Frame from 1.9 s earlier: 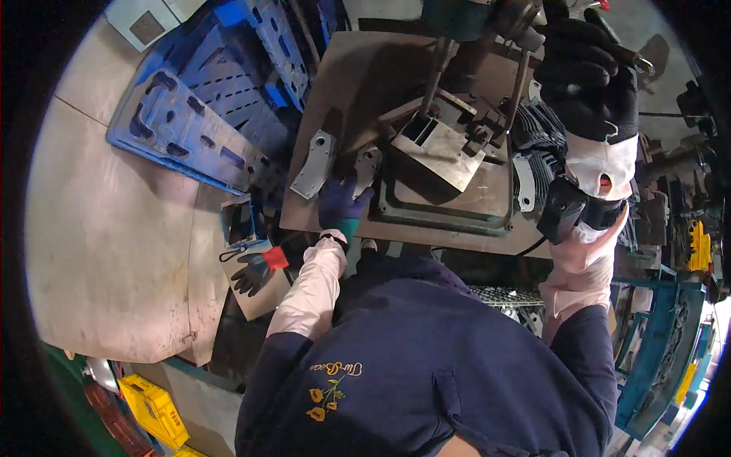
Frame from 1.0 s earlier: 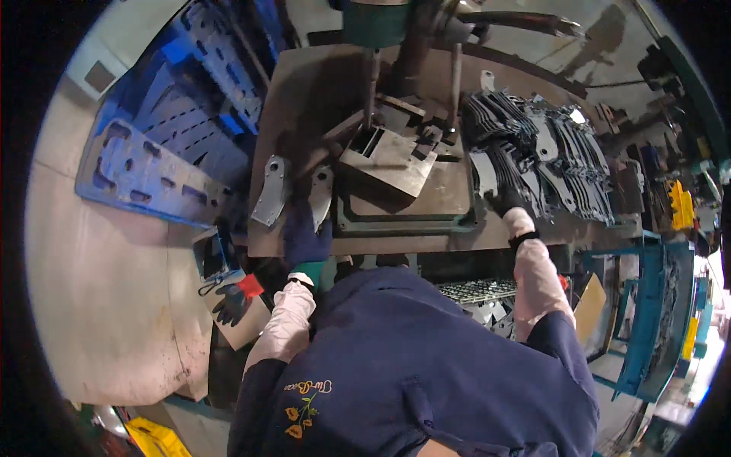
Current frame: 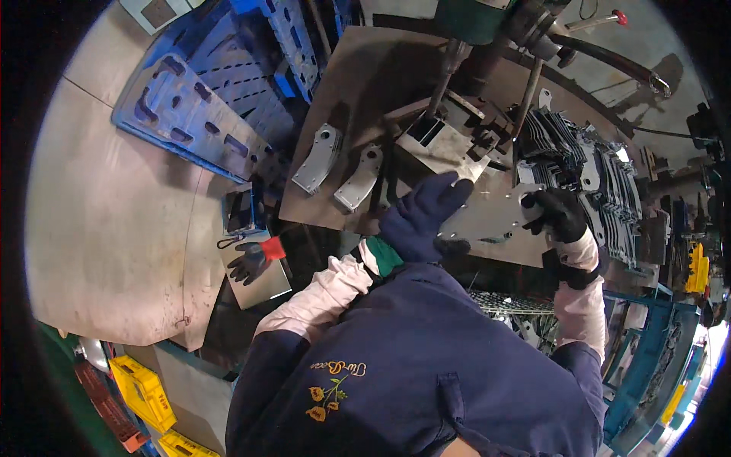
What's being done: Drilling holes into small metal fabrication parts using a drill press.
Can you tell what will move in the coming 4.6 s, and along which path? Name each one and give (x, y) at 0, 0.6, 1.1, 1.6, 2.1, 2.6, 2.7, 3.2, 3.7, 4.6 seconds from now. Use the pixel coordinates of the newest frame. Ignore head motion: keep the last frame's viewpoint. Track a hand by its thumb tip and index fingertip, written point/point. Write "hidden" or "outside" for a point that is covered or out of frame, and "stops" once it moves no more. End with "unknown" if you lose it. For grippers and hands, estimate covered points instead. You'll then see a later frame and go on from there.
curved metal plate with hole: (491, 214) (413, 179) (412, 136) (419, 126) (418, 128) (419, 130) (420, 129) (419, 133) (412, 139) (420, 137)
drill press feed handle: (611, 58) (611, 58) (615, 64) (546, 101) (522, 106) (528, 96) (529, 96) (528, 89) (548, 68) (565, 76)
left hand: (460, 240)/(462, 189) (419, 221)/(416, 178) (418, 169)/(407, 136) stops
right hand: (547, 195)/(531, 194) (596, 107)/(561, 103) (645, 62)/(605, 60) (546, 143)/(514, 110) (487, 141)/(480, 122) (504, 111)/(497, 112) (508, 109)/(500, 110) (504, 101)/(499, 105) (539, 71)/(544, 63) (577, 90)/(532, 83)

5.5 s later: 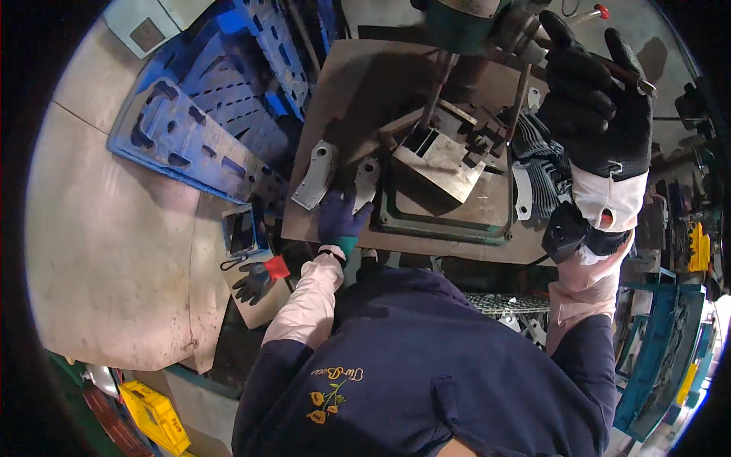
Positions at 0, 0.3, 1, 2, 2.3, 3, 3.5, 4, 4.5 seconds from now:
curved metal plate with hole: (365, 184) (365, 187) (359, 189) (352, 196) stops
curved metal plate with hole: (522, 191) (522, 191) (513, 187) (463, 210) (412, 170) (413, 150) stops
drill press feed handle: (600, 64) (595, 64) (598, 65) (598, 65) (598, 65) (590, 79) (522, 106) (517, 99) (518, 95)
left hand: (369, 208)/(352, 184) (368, 214)/(352, 188) (361, 215)/(343, 186) (443, 237)/(443, 190) (413, 198)/(399, 163) (408, 178)/(400, 146) stops
right hand: (607, 42)/(539, 16) (597, 51)/(542, 38) (510, 210)/(519, 209) (505, 180)/(492, 190) (593, 90)/(551, 89) (599, 65)/(557, 44) (512, 103)/(472, 106) (493, 114)/(484, 116) (501, 105)/(494, 99)

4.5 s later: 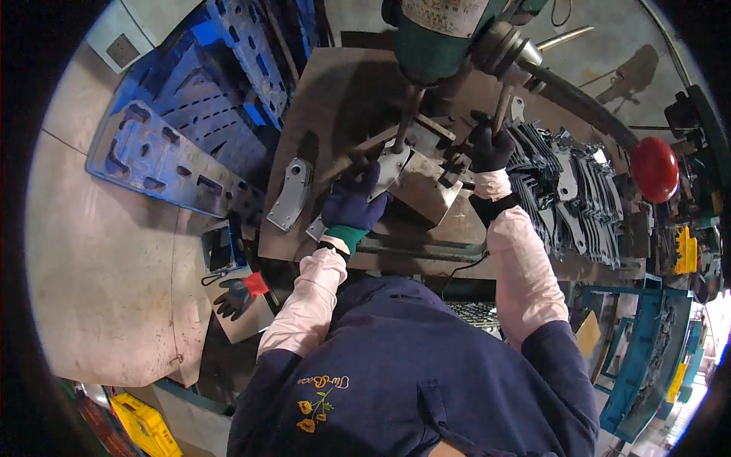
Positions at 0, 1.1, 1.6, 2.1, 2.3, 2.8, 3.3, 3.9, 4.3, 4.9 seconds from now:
curved metal plate with hole: (389, 169) (390, 169) (388, 169) (352, 193) (308, 210) (338, 204) (334, 206) stops
curved metal plate with hole: (499, 217) (499, 217) (499, 217) (499, 217) (499, 217) (499, 217) (499, 217) (499, 217) (509, 206) (511, 209)
drill press feed handle: (501, 112) (506, 95) (499, 121) (585, 96) (589, 100) (588, 93) (582, 85) stops
left hand: (383, 200)/(375, 165) (386, 198)/(377, 163) (386, 196)/(375, 162) (346, 230)/(333, 198) (316, 242)/(297, 214) (341, 229)/(326, 205) (333, 229)/(310, 204) (298, 239)/(282, 222) (317, 235)/(307, 215) (329, 231)/(324, 211)
right hand: (482, 122)/(475, 116) (492, 104)/(494, 93) (473, 135)/(451, 151) (592, 63)/(557, 49) (597, 70)/(558, 53) (599, 75)/(549, 51) (524, 137)/(506, 128) (482, 245)/(490, 229) (491, 241)/(493, 225) (496, 234)/(497, 229)

